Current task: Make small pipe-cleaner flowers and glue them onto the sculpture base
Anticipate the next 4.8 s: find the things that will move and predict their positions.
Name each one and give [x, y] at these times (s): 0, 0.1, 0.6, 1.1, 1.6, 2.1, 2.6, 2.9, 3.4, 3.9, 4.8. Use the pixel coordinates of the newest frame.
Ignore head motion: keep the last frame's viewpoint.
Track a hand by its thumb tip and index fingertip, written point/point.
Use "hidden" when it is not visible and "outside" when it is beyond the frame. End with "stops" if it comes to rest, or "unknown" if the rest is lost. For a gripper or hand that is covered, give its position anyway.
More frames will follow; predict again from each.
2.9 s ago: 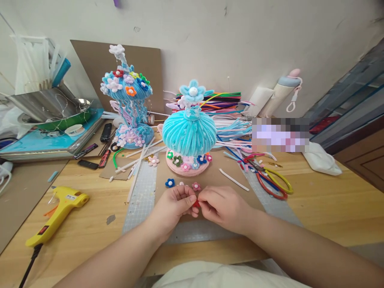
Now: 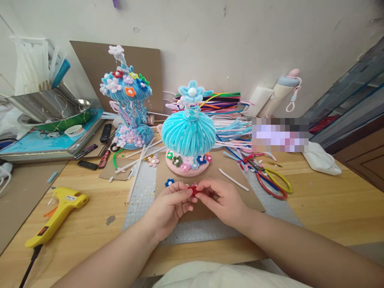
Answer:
small red pipe-cleaner flower: [194, 190] [194, 192] [195, 198] [195, 200] [195, 199] [198, 199] [195, 191] [196, 191] [198, 196] [196, 192] [198, 191]
left hand: [192, 191]/[189, 191] [193, 192]/[190, 191] [195, 195]/[194, 193] [197, 194]/[196, 198] [197, 195]/[194, 195] [201, 195]/[195, 196] [195, 189]/[191, 190] [195, 189]/[194, 189] [201, 195]/[196, 194] [199, 195]/[195, 193] [197, 192]/[194, 195]
right hand: [199, 194]/[195, 191] [200, 193]/[196, 193] [198, 197]/[196, 199] [197, 197]/[198, 203] [200, 199]/[196, 201] [197, 195]/[201, 200] [202, 182]/[202, 190] [197, 193]/[198, 198] [197, 194]/[200, 200] [197, 194]/[199, 194] [196, 194]/[198, 196]

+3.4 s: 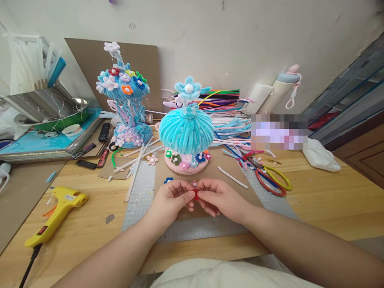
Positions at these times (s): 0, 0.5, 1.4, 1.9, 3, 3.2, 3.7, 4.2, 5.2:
left hand: [199, 193]/[194, 192] [197, 193]/[193, 191] [196, 190]/[192, 193] [198, 194]/[196, 190] [192, 199]/[195, 198] [191, 201]/[194, 200] [193, 197]/[194, 199] [197, 193]/[193, 195] [196, 191]/[193, 196]

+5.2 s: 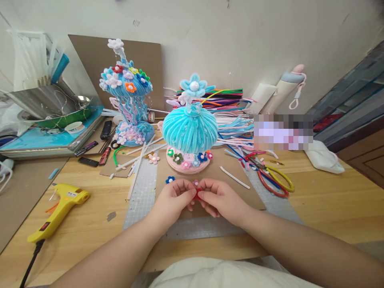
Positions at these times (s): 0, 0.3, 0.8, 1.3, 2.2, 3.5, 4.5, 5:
left hand: [199, 190]/[195, 195] [201, 190]/[196, 190] [199, 192]/[197, 189] [193, 194]/[197, 193] [195, 193]/[196, 192] [199, 189]/[196, 190] [195, 199]/[198, 197] [198, 197]/[194, 196]
right hand: [196, 193]/[199, 196] [197, 190]/[199, 199] [197, 189]/[199, 198] [197, 189]/[200, 196] [197, 186]/[198, 193] [199, 189]/[203, 192] [198, 191]/[201, 192] [198, 198]/[200, 206]

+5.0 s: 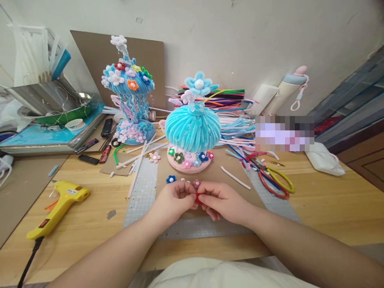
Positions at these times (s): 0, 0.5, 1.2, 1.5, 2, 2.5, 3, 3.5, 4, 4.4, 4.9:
small red pipe-cleaner flower: [197, 199] [198, 196] [201, 190] [199, 190] [202, 192] [201, 194] [201, 196] [201, 190] [201, 201] [200, 193] [201, 195]
left hand: [200, 196]/[196, 195] [200, 196]/[197, 196] [200, 189]/[198, 191] [200, 187]/[198, 190] [203, 191]/[202, 188] [195, 196]/[200, 193] [194, 197]/[199, 196] [200, 191]/[199, 191] [203, 201]/[199, 200] [200, 193]/[202, 191] [194, 196]/[201, 196]
right hand: [199, 198]/[201, 205] [201, 196]/[203, 207] [200, 184]/[202, 191] [198, 189]/[202, 194] [201, 187]/[204, 193] [200, 190]/[202, 194] [199, 191]/[202, 196] [197, 192]/[202, 196] [201, 200]/[204, 204] [201, 190]/[203, 196] [200, 191]/[205, 196]

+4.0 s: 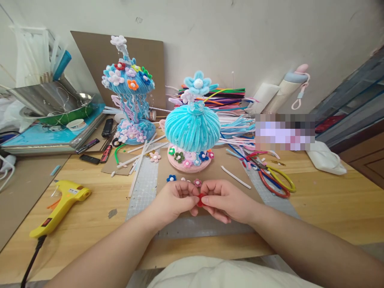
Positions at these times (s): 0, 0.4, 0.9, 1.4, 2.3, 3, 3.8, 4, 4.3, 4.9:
small red pipe-cleaner flower: [201, 200] [200, 192] [201, 194] [201, 196] [199, 192] [201, 192] [200, 193] [199, 192] [197, 188] [200, 188]
left hand: [203, 200]/[199, 200] [200, 193]/[202, 191] [194, 195]/[200, 195] [194, 197]/[201, 199] [201, 192]/[197, 195] [199, 192]/[200, 188] [194, 196]/[198, 194] [196, 193]/[199, 192] [197, 186]/[195, 188] [203, 188]/[199, 187]
right hand: [201, 200]/[204, 204] [201, 190]/[202, 195] [200, 190]/[205, 196] [199, 193]/[204, 197] [199, 189]/[200, 194] stops

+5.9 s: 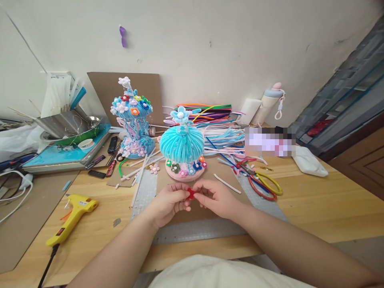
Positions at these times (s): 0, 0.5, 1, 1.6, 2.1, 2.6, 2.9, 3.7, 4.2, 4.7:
right hand: [195, 196]/[192, 194] [197, 201]/[194, 202] [199, 202]/[195, 203] [195, 192]/[194, 195] [195, 192]/[196, 195] [196, 195]/[197, 199] [195, 190]/[195, 192] [196, 196]/[198, 204] [195, 190]/[196, 194] [196, 194]/[198, 202]

